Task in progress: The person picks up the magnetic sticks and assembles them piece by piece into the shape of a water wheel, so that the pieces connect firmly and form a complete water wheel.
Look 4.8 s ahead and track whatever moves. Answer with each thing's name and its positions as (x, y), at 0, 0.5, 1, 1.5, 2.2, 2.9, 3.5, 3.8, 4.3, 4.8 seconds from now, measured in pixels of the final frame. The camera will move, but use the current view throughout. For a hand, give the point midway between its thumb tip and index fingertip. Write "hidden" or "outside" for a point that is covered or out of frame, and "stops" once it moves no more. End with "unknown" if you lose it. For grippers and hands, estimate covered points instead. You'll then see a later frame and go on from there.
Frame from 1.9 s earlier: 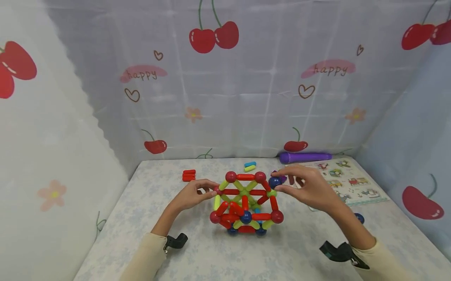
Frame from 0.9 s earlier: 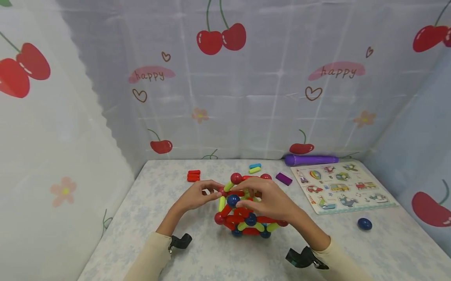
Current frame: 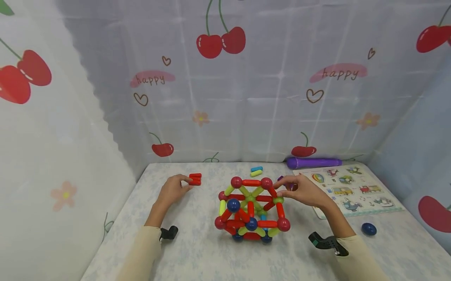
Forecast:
red magnetic stick: (195, 183) (194, 184) (203, 179) (248, 192) (260, 215) (261, 219) stops
red magnetic stick: (195, 179) (195, 179) (195, 179) (195, 179) (195, 179) (195, 179) (196, 181) (203, 176) (260, 189) (277, 216)
left hand: (194, 185) (198, 186) (210, 182) (250, 197) (263, 216) (204, 171) (200, 183) (210, 178) (260, 191) (278, 215)

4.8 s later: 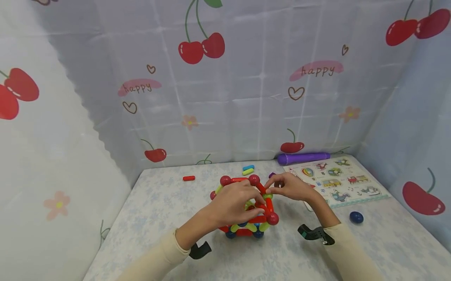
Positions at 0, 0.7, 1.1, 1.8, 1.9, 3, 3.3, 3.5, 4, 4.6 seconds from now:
dark blue magnetic ball: (356, 217) (356, 217) (356, 217) (353, 221) (349, 221) (261, 203) stops
left hand: (265, 209) (253, 204) (213, 198) (216, 196) (216, 196) (218, 197) (218, 197) (218, 197) (218, 197) (203, 188)
right hand: (267, 191) (271, 189) (322, 194) (351, 220) (347, 219) (264, 204) (262, 206) (263, 204) (269, 184) (266, 192)

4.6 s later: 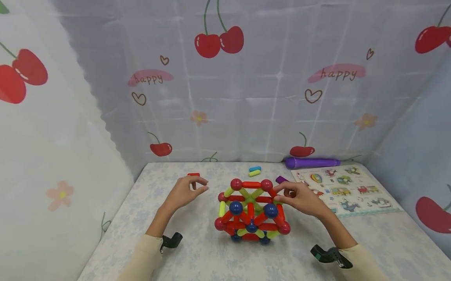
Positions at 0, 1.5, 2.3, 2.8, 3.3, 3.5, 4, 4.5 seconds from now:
red magnetic stick: (194, 175) (250, 195) (253, 208) stops
left hand: (210, 187) (252, 199) (258, 211) (258, 211) (258, 210) (257, 210) (243, 201) (229, 194)
right hand: (275, 197) (275, 197) (276, 197) (280, 192) (271, 208) (271, 209) (272, 209) (274, 200)

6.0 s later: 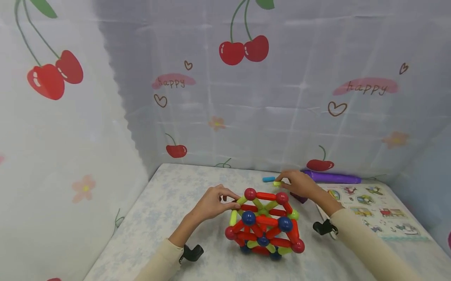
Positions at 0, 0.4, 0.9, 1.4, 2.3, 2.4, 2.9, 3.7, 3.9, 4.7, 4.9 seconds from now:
yellow-green magnetic stick: (278, 184) (288, 187) (284, 210) stops
light blue magnetic stick: (268, 179) (268, 179) (268, 179) (268, 179) (268, 179) (268, 179) (268, 179) (268, 183) (270, 181) (255, 191) (249, 203)
right hand: (280, 185) (290, 188) (288, 211) (288, 211) (289, 207) (289, 194) (277, 181) (271, 184) (272, 182) (258, 194) (252, 204)

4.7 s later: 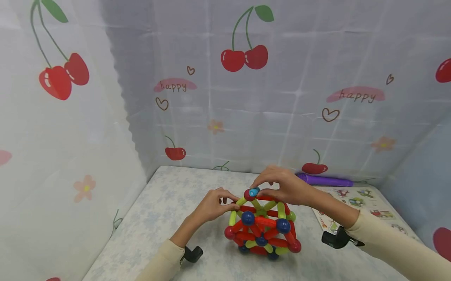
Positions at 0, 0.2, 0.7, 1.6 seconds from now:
light blue magnetic stick: (254, 191) (248, 204) (248, 206) (249, 210)
right hand: (257, 194) (252, 203) (251, 205) (252, 209)

